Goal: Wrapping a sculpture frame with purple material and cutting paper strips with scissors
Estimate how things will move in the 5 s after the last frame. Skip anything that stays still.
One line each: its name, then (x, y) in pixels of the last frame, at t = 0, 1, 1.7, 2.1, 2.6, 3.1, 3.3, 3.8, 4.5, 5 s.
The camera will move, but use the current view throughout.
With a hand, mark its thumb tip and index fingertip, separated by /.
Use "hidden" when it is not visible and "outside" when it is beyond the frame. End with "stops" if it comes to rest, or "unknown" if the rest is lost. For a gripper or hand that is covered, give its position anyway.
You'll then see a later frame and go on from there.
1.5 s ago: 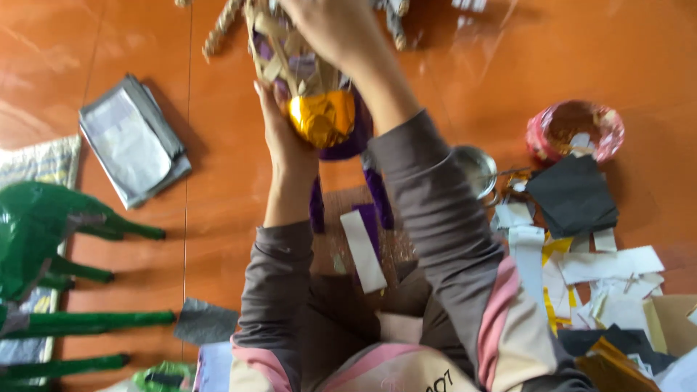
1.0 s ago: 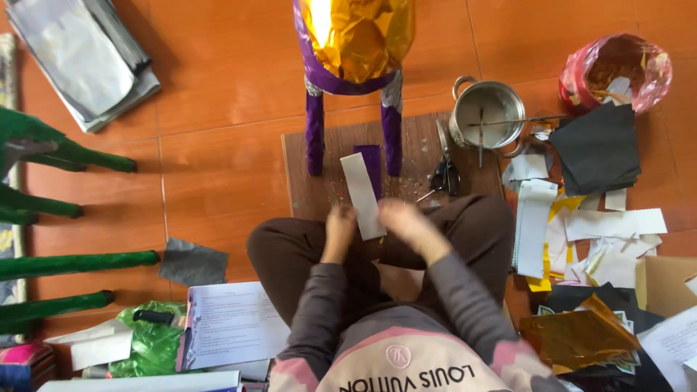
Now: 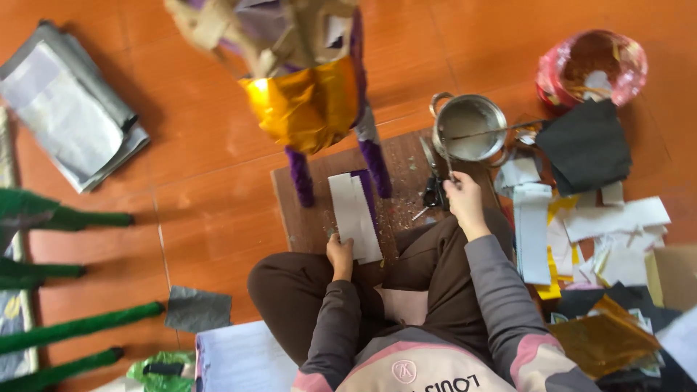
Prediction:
thin glue-spreading stick: (448, 161) (344, 210) (335, 203) (343, 202) (371, 212) (465, 150) (451, 160) (440, 194) (374, 247) (396, 262)
right hand: (447, 180)/(451, 174) (371, 221)/(362, 213) (367, 220)/(354, 212) (371, 222)/(356, 213) (401, 235)/(389, 220) (474, 164)/(469, 163) (458, 182)/(460, 174) (452, 218)/(444, 209) (400, 262)/(392, 256) (416, 278)/(409, 270)

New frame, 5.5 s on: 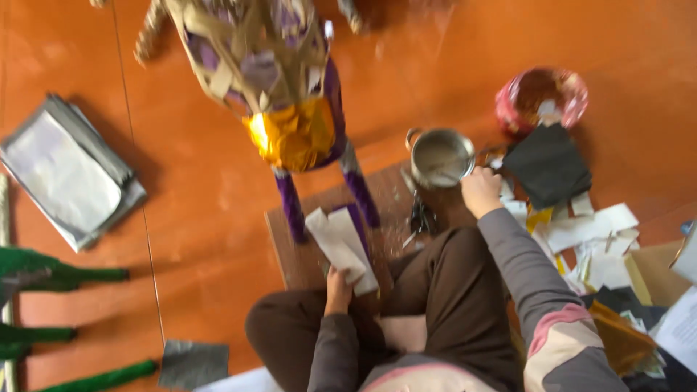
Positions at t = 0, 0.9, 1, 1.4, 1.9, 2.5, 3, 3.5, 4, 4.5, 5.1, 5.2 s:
purple paper-covered bamboo horse sculpture: (292, 118) (292, 118) (292, 118) (292, 118) (280, 112) (260, 109) (255, 106) (271, 128) (283, 125) (281, 128) (274, 123) (270, 121)
white-backed purple paper strip: (334, 245) (308, 214) (309, 205) (312, 112) (320, 102) (321, 100) (323, 100) (296, 95) (298, 89) (295, 89) (285, 89) (281, 89)
left hand: (350, 267)/(338, 256) (301, 239)/(314, 212) (291, 235)/(297, 200) (229, 121)/(244, 100) (213, 111)/(230, 114) (194, 113)/(223, 108) (253, 99)/(263, 126) (262, 103)/(147, 78) (267, 101)/(156, 74) (236, 127)/(144, 89) (227, 108)/(216, 64) (229, 104)/(209, 61)
right hand: (465, 181)/(467, 183) (345, 183)/(310, 174) (345, 179)/(311, 168) (338, 81)/(304, 104) (335, 84)/(291, 94) (301, 89)/(272, 110) (303, 101)/(279, 105) (303, 104)/(309, 49) (271, 87)/(276, 32) (306, 95)/(288, 39) (294, 90)/(286, 35) (294, 92)/(282, 38)

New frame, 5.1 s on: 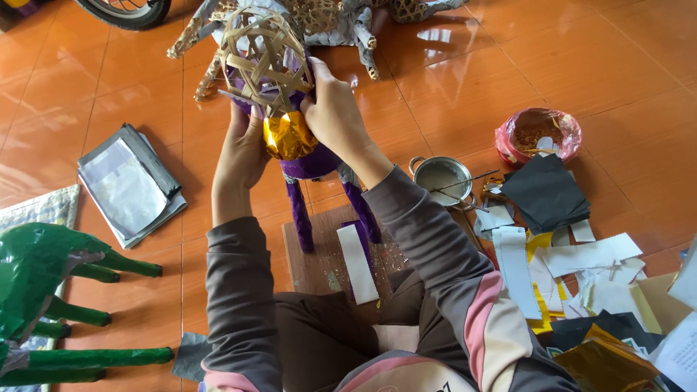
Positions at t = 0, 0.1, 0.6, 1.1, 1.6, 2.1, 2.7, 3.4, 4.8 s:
purple paper-covered bamboo horse sculpture: (292, 125) (289, 124) (287, 127) (289, 133) (289, 126) (279, 119) (268, 114) (220, 114) (285, 158)
left hand: (257, 104)/(254, 78) (259, 103)/(249, 76) (240, 91)/(237, 80) (257, 86)/(198, 65) (230, 207)/(197, 190) (284, 285)/(287, 283) (279, 289)/(283, 286) (250, 286)/(251, 276) (344, 254)/(331, 256)
right hand: (307, 97)/(304, 58) (307, 98)/(300, 60) (309, 96)/(309, 49) (308, 101)/(318, 39) (296, 206)/(307, 194) (284, 182)/(291, 180) (268, 169)/(275, 180) (311, 112)/(296, 131) (320, 156)/(315, 128)

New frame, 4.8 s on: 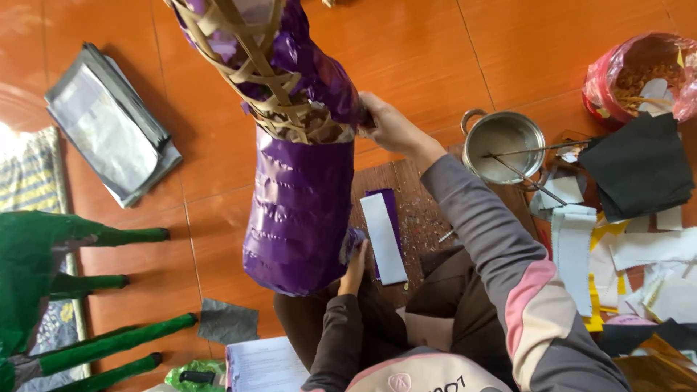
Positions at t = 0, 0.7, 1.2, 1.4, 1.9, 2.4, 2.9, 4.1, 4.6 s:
purple paper-covered bamboo horse sculpture: (300, 147) (290, 176) stops
thin glue-spreading stick: (527, 179) (495, 177) (462, 192) (443, 204) (374, 218) (380, 222) (446, 184) (383, 224) (380, 224)
left hand: (372, 241)/(355, 236) (374, 263)/(368, 262) (382, 256)/(367, 252) (382, 258)/(372, 252) (380, 257)/(375, 251) (374, 258)/(370, 250) (375, 257)/(373, 251) (384, 255)/(378, 249) (382, 255)/(377, 250)
right hand: (348, 136)/(341, 91) (511, 188)/(509, 188) (464, 212)/(454, 207) (450, 227)/(444, 219) (388, 233)/(380, 220) (398, 241)/(390, 229) (469, 208)/(466, 199) (404, 235)/(398, 229) (400, 235)/(393, 227)

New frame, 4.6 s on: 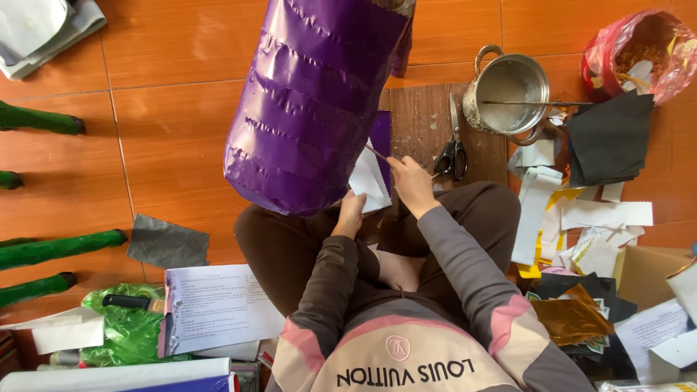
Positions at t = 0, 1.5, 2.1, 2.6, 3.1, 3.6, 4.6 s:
thin glue-spreading stick: (379, 155) (408, 237) (470, 180) (535, 121) stops
white-backed purple paper strip: (369, 180) (373, 164) (402, 185) (451, 245) (374, 93) outside outside
left hand: (367, 189)/(359, 184) (361, 187)/(362, 183) (380, 179)/(390, 179) (409, 191)/(412, 183) (247, 2)/(267, 6) outside outside
right hand: (396, 170)/(391, 160) (431, 257)/(424, 250) (423, 194)/(419, 182) (421, 213)/(422, 208) (438, 77)/(425, 77) (434, 2)/(410, 30) outside/(436, 6)

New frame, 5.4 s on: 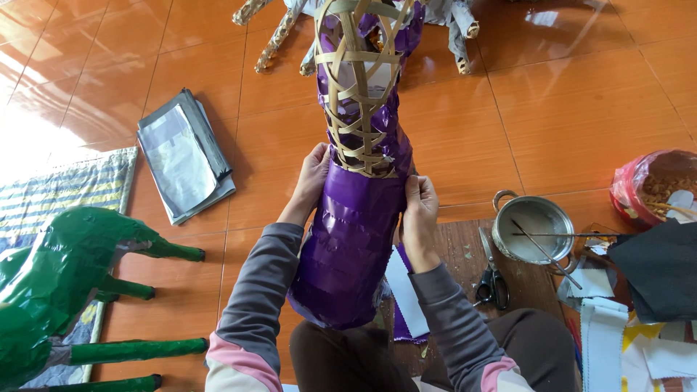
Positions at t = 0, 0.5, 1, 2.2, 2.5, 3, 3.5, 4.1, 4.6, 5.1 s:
thin glue-spreading stick: (544, 254) (544, 254) (544, 254) (544, 254) (544, 254) (544, 254) (551, 248) (510, 254) (420, 283) (406, 274)
white-backed purple paper strip: (406, 294) (406, 294) (406, 294) (406, 294) (402, 283) (406, 279) (407, 287) (407, 284) (410, 296) (409, 294)
left hand: (337, 143)/(341, 156) (339, 145)/(345, 156) (315, 163)/(314, 155) (284, 158)/(305, 159) (343, 305)/(367, 309) (410, 310)/(405, 307) (414, 320)/(400, 313) (411, 313)/(404, 307) stops
right hand: (415, 175)/(406, 191) (414, 179)/(409, 189) (411, 188)/(418, 175) (418, 218)/(428, 193) (419, 314)/(416, 300) (424, 316)/(427, 297) (513, 264)/(513, 267) (505, 277)/(505, 269) (449, 304)/(443, 293) (430, 292)/(423, 281)

